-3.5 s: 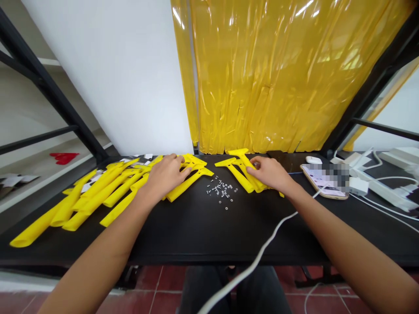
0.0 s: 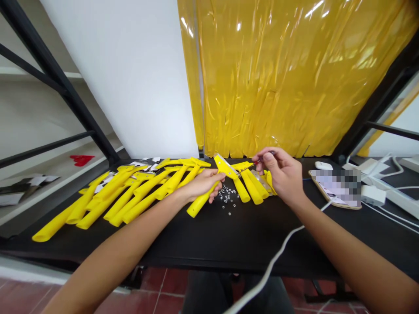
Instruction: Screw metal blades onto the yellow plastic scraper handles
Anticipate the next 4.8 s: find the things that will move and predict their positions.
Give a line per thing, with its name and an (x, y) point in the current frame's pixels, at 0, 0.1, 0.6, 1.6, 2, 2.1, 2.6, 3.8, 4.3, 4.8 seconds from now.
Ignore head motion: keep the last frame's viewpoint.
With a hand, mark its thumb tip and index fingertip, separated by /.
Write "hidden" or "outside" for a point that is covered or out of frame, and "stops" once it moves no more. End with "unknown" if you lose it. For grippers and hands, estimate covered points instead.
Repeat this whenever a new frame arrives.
small screwdriver: (257, 160) (251, 166) (279, 152) (246, 173) (241, 180) (241, 182) (244, 181) (244, 178) stops
metal scraper blade: (226, 163) (228, 169) (229, 161) (226, 169) (226, 171) (228, 174) (234, 182) (233, 177) stops
left hand: (228, 175)/(222, 181) (231, 180)/(223, 186) (222, 174)/(222, 178) (219, 182)/(223, 166) (223, 187)/(229, 173) (224, 189)/(230, 175) (224, 193)/(234, 180) (225, 189)/(230, 175) stops
right hand: (263, 155)/(258, 157) (257, 160)/(252, 162) (295, 148)/(285, 149) (248, 174)/(242, 174) (238, 185)/(234, 180) (239, 185)/(236, 187) (243, 180)/(244, 180) (244, 174)/(248, 170) (246, 172)/(242, 170) (249, 169)/(243, 168)

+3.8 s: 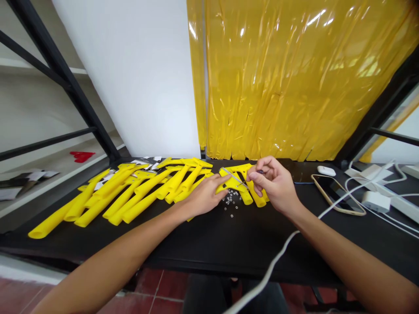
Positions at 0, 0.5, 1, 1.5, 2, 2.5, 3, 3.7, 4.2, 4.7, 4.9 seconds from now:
small screwdriver: (249, 179) (245, 179) (247, 178) (250, 179) (246, 180) (246, 179) (246, 179) (242, 178) stops
right hand: (250, 175)/(253, 170) (251, 173)/(247, 170) (254, 170)/(248, 168) (252, 170)/(253, 166) (249, 173)/(250, 169) (249, 172)/(254, 168) (250, 171)/(248, 168) (249, 171)/(239, 164) (246, 159)/(238, 158) (243, 163)/(246, 162) (245, 162)/(242, 161)

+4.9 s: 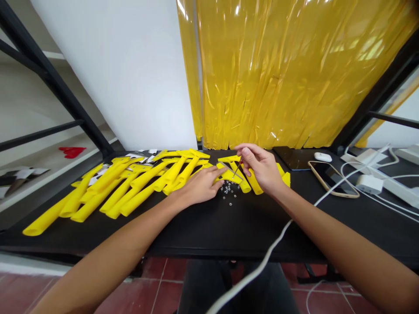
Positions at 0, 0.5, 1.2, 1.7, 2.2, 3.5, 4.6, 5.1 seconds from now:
small screwdriver: (239, 165) (239, 167) (241, 171) (238, 162) (243, 160) (243, 166) (258, 148) (240, 163)
metal scraper blade: (232, 170) (232, 171) (233, 171) (233, 171) (235, 173) hidden (235, 168) (240, 177)
left hand: (224, 180)/(228, 169) (224, 181)/(228, 169) (223, 181)/(224, 167) (223, 181)/(225, 168) (224, 183)/(232, 179) (227, 172)/(228, 158) (224, 181)/(225, 164) (226, 187)/(229, 167)
right hand: (242, 150)/(239, 149) (238, 154)/(237, 152) (238, 156)/(231, 158) (237, 157)/(234, 151) (243, 148)/(241, 144) (233, 165)/(230, 163) (265, 137)/(252, 142) (248, 150)/(240, 158)

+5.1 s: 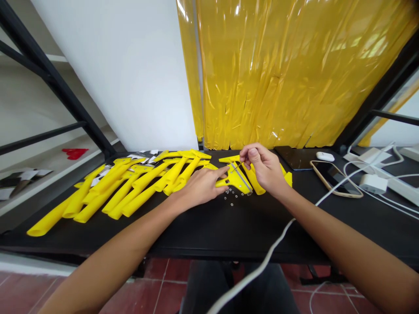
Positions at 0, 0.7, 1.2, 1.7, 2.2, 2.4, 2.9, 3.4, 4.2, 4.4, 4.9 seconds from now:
metal scraper blade: (242, 177) (241, 175) (245, 185) (247, 186) (246, 186) (246, 188) (246, 187) (245, 188) (247, 190) (247, 189) (245, 201)
left hand: (227, 187)/(230, 168) (227, 185)/(228, 167) (229, 192)/(234, 173) (230, 193)/(236, 178) (229, 193)/(234, 175) (229, 194)/(234, 175) (229, 193)/(234, 175) (229, 193)/(233, 175) (230, 194)/(234, 176) (229, 193)/(233, 176) (229, 194)/(236, 183)
right hand: (249, 151)/(242, 158) (247, 154)/(240, 160) (237, 161)/(238, 151) (237, 168)/(235, 166) (243, 155)/(241, 154) (246, 152)/(238, 150) (243, 154)/(243, 150) (243, 153)/(245, 149) (248, 148)/(248, 147) (246, 150)/(245, 150) (242, 152)/(241, 148)

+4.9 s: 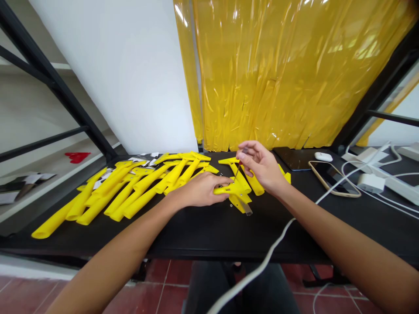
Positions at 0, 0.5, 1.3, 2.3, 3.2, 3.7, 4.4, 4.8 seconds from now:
yellow plastic scraper handle: (218, 190) (210, 180) (202, 191) (197, 195) (195, 192) (199, 193) (203, 195) (202, 195)
small screwdriver: (240, 162) (261, 145) (238, 173) hidden hidden (243, 167) (240, 166) (240, 164)
metal scraper blade: (245, 204) (245, 204) (245, 204) (242, 198) (264, 169) hidden hidden hidden
left hand: (228, 196)/(235, 185) (222, 180)/(229, 172) (222, 172)/(220, 180) (214, 171)/(213, 193) (210, 167)/(213, 187) (215, 169)/(217, 190) (221, 178)/(217, 196) (218, 178)/(216, 196)
right hand: (240, 154)/(239, 150) (250, 146)/(249, 144) (226, 178)/(230, 180) (248, 219)/(227, 181) (263, 183)/(254, 156) (231, 167)/(230, 169) (225, 170)/(230, 177) (225, 172)/(226, 174)

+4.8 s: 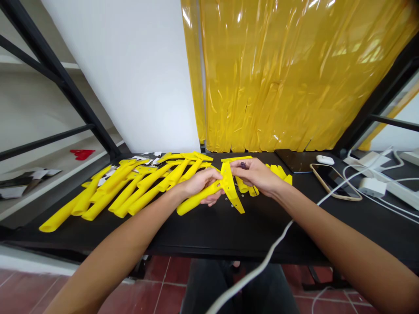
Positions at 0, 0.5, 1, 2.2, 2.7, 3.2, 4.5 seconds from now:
yellow plastic scraper handle: (205, 194) (200, 187) (198, 183) (197, 185) (197, 185) (197, 185) hidden
yellow plastic scraper handle with blade: (127, 190) (127, 190) (127, 190) (127, 190) (135, 174) (146, 153) (214, 191)
yellow plastic clamp plate: (238, 204) (238, 204) (235, 197) (276, 173) (276, 177) (276, 177) hidden
left hand: (220, 177)/(219, 196) (215, 164)/(218, 176) (213, 164)/(214, 170) (202, 160)/(196, 160) unknown
right hand: (227, 172)/(228, 174) (230, 185)/(226, 179) (241, 215)/(225, 184) (267, 170)/(265, 160) (263, 162)/(261, 155) (277, 137)/(265, 135) (251, 152)/(249, 153)

